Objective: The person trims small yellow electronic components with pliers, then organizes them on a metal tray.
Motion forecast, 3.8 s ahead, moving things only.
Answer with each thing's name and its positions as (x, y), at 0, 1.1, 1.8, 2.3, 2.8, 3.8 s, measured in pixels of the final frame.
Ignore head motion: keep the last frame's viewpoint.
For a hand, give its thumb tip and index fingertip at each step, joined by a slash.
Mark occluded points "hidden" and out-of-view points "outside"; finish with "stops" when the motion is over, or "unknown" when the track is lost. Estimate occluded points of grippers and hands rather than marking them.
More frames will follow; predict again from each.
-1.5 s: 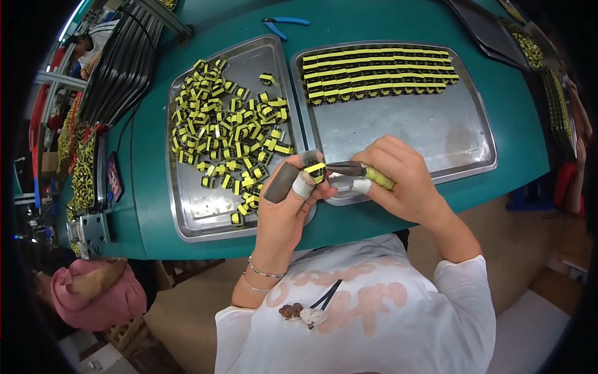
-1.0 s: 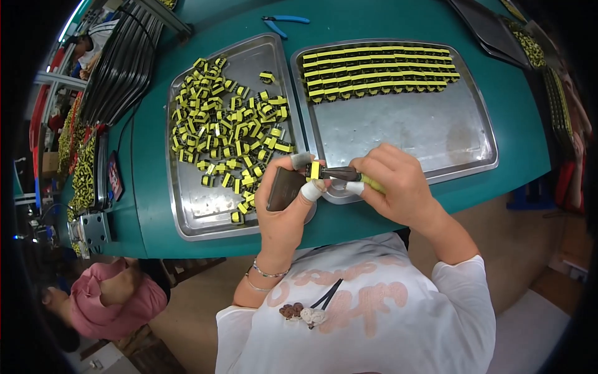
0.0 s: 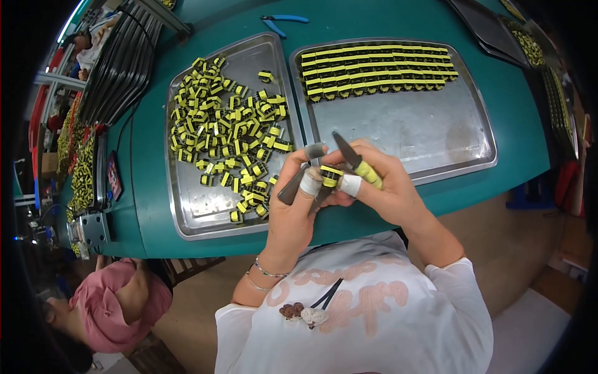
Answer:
pliers with yellow-taped handles: (356, 162) (345, 188) (346, 186) (337, 191) (340, 188) (466, 87)
square dark metal plate: (292, 187) (293, 182) (301, 183) (305, 182) (310, 184) (277, 193)
small yellow and black component: (330, 177) (313, 185) (315, 186) (311, 186) (312, 193) (459, 86)
left hand: (312, 168)/(319, 150) (239, 187)/(290, 117) (258, 190)/(298, 117) (272, 187)/(304, 121) (276, 162)/(324, 134) (278, 189)/(279, 170)
right hand: (345, 178)/(335, 163) (337, 196)/(320, 170) (340, 197)/(325, 173) (344, 194)/(325, 177) (344, 197)/(329, 178) (465, 96)/(465, 81)

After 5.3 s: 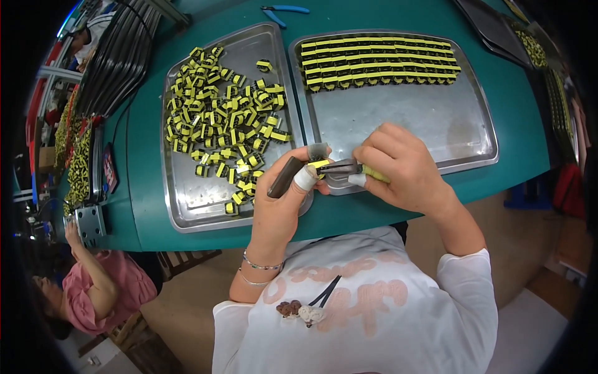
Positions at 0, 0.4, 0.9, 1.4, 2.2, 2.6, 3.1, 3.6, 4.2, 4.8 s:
pliers with yellow-taped handles: (358, 167) (360, 171) (360, 169) (359, 170) (359, 155) (357, 156) (347, 180) (343, 176) (344, 207) (478, 91)
square dark metal plate: (285, 178) (287, 178) (284, 185) (283, 184) (289, 181) (274, 169) (293, 176) (301, 179) (260, 180) (235, 181)
small yellow and black component: (319, 168) (322, 171) (317, 168) (316, 165) (329, 173) (328, 172) (316, 177) (314, 180) (329, 201) (465, 87)
left hand: (314, 168)/(321, 151) (315, 172)/(323, 153) (323, 180)/(309, 154) (326, 175)/(310, 153) (316, 167)/(316, 148) (225, 163)/(272, 122) (235, 184)/(292, 110) (257, 190)/(300, 116) (315, 172)/(336, 142) (248, 176)/(234, 163)
right hand: (371, 175)/(364, 160) (372, 178)/(367, 163) (369, 177)/(363, 162) (364, 179)/(362, 163) (342, 175)/(328, 159) (336, 178)/(328, 160) (331, 190)/(318, 164) (330, 187)/(323, 168) (343, 198)/(323, 191) (469, 102)/(472, 82)

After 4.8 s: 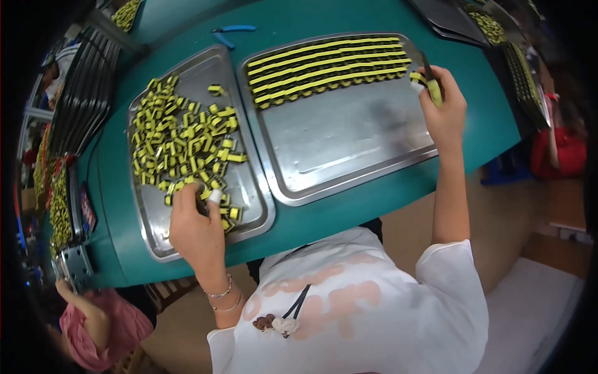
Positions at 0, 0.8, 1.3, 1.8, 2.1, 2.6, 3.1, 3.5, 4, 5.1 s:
pliers with yellow-taped handles: (430, 79) (424, 64) (335, 116) (316, 152) (318, 156) (317, 157) (323, 148) (324, 146) (322, 152) (322, 162)
square dark metal plate: (202, 205) (217, 192) (251, 163) (248, 173) (248, 174) (246, 179) (248, 182) (244, 178) (249, 182) (263, 190)
small yellow and black component: hidden (239, 170) (282, 147) (277, 162) (277, 161) (272, 160) (271, 157) (273, 158) (275, 163) (274, 168)
left hand: (214, 199)/(199, 188) (240, 181)/(229, 156) (269, 151)/(279, 133) (264, 160)/(279, 146) (266, 162)/(275, 146) (279, 168)/(267, 148) (281, 165)/(265, 146) (265, 165)/(270, 144) (267, 168)/(275, 148) (275, 174)/(268, 155)
right hand: (423, 91)/(423, 71) (425, 71)/(423, 55) (342, 127)/(340, 111) (329, 163)/(319, 145) (332, 166)/(319, 148) (330, 168)/(319, 151) (325, 164)/(324, 146) (335, 157)/(321, 136) (339, 158)/(324, 142) (333, 169)/(327, 150)

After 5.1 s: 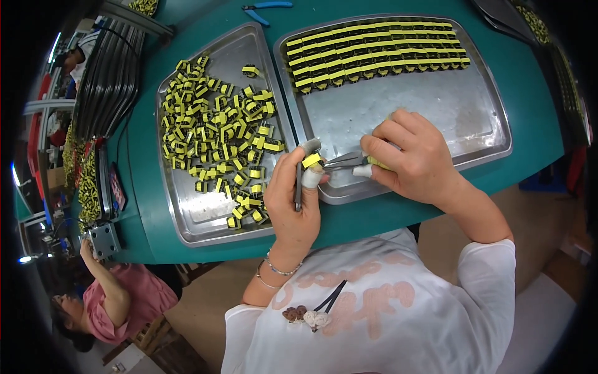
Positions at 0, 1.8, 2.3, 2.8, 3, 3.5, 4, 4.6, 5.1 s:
pliers with yellow-taped handles: (365, 159) (370, 165) (370, 166) (368, 171) (367, 167) (370, 173) (369, 166) (369, 167) (370, 173)
square dark metal plate: (299, 186) (302, 199) (307, 207) (307, 208) (305, 208) (307, 213) stops
small yellow and black component: (313, 163) (318, 173) (318, 180) (319, 182) (316, 182) (319, 186) (318, 182) (317, 181) (317, 189)
left hand: (314, 170)/(306, 148) (327, 178)/(317, 157) (336, 181)/(314, 160) (330, 183)/(314, 161) (330, 184)/(311, 162) (338, 188)/(315, 171) (330, 186)/(310, 160) (335, 185)/(311, 162) (337, 190)/(314, 169)
right hand: (377, 168)/(373, 147) (385, 168)/(382, 145) (379, 173)/(385, 143) (372, 181)/(389, 155) (375, 173)/(385, 149) (377, 181)/(390, 156) (381, 171)/(384, 151) (381, 173)/(386, 149) (365, 187)/(390, 148)

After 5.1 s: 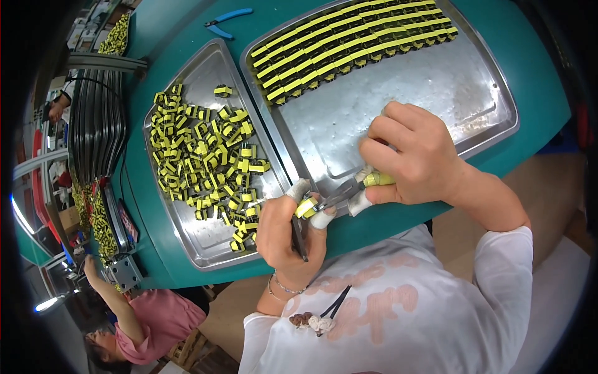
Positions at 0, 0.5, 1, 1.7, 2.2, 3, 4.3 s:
pliers with yellow-taped handles: (361, 182) (357, 179) (359, 184) (364, 157) (345, 205) (353, 202) (342, 201)
square dark metal plate: (299, 237) (298, 237) (300, 238) (273, 230) (256, 242) (273, 242) (300, 247)
small yellow and black component: (306, 208) (305, 207) (306, 211) (293, 202) (285, 219) (301, 224) (324, 222)
left hand: (329, 204)/(299, 189) (327, 203)/(299, 189) (325, 206)/(303, 191) (293, 210)/(282, 182) (280, 233)/(278, 193) (311, 234)/(290, 210) (329, 225)/(284, 210)
right hand: (357, 199)/(380, 150) (359, 188)/(378, 153) (358, 196)/(381, 160) (378, 168)/(379, 143) (355, 214)/(345, 199) (369, 201)/(360, 191) (352, 197)/(337, 189)

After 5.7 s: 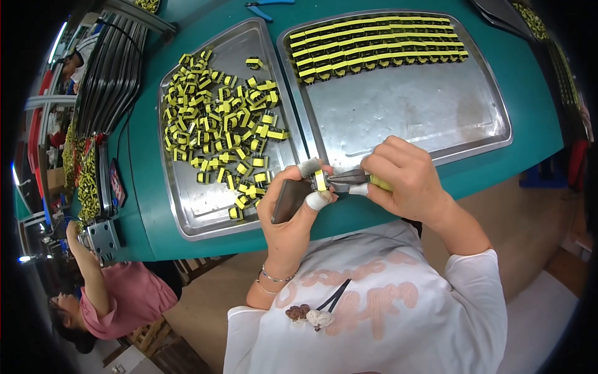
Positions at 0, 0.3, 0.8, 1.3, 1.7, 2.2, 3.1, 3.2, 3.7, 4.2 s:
pliers with yellow-taped handles: (365, 177) (365, 175) (362, 172) (358, 174) (356, 176) (359, 179) (362, 175) (361, 178) (365, 196) (371, 180)
square dark metal plate: (291, 200) (289, 202) (278, 192) (281, 202) (279, 200) (286, 205) (278, 194) (277, 198) (287, 209) (285, 196)
small yellow and black component: (320, 180) (317, 179) (312, 177) (310, 177) (307, 178) (310, 178) (312, 183) (313, 188) (320, 205) (319, 181)
left hand: (326, 193)/(311, 164) (322, 190)/(309, 164) (296, 181)/(313, 159) (309, 187)/(302, 160) (305, 185)/(300, 163) (313, 187)/(300, 171) (289, 182)/(317, 162) (290, 187)/(317, 167) (305, 201)/(329, 188) (316, 190)/(321, 161)
right hand: (376, 183)/(371, 170) (377, 180)/(373, 167) (371, 182)/(366, 166) (366, 183)/(363, 169) (366, 184)/(362, 169) (368, 187)/(365, 174) (368, 186)/(363, 170) (368, 189)/(361, 174) (374, 203)/(367, 190) (381, 191)/(373, 175)

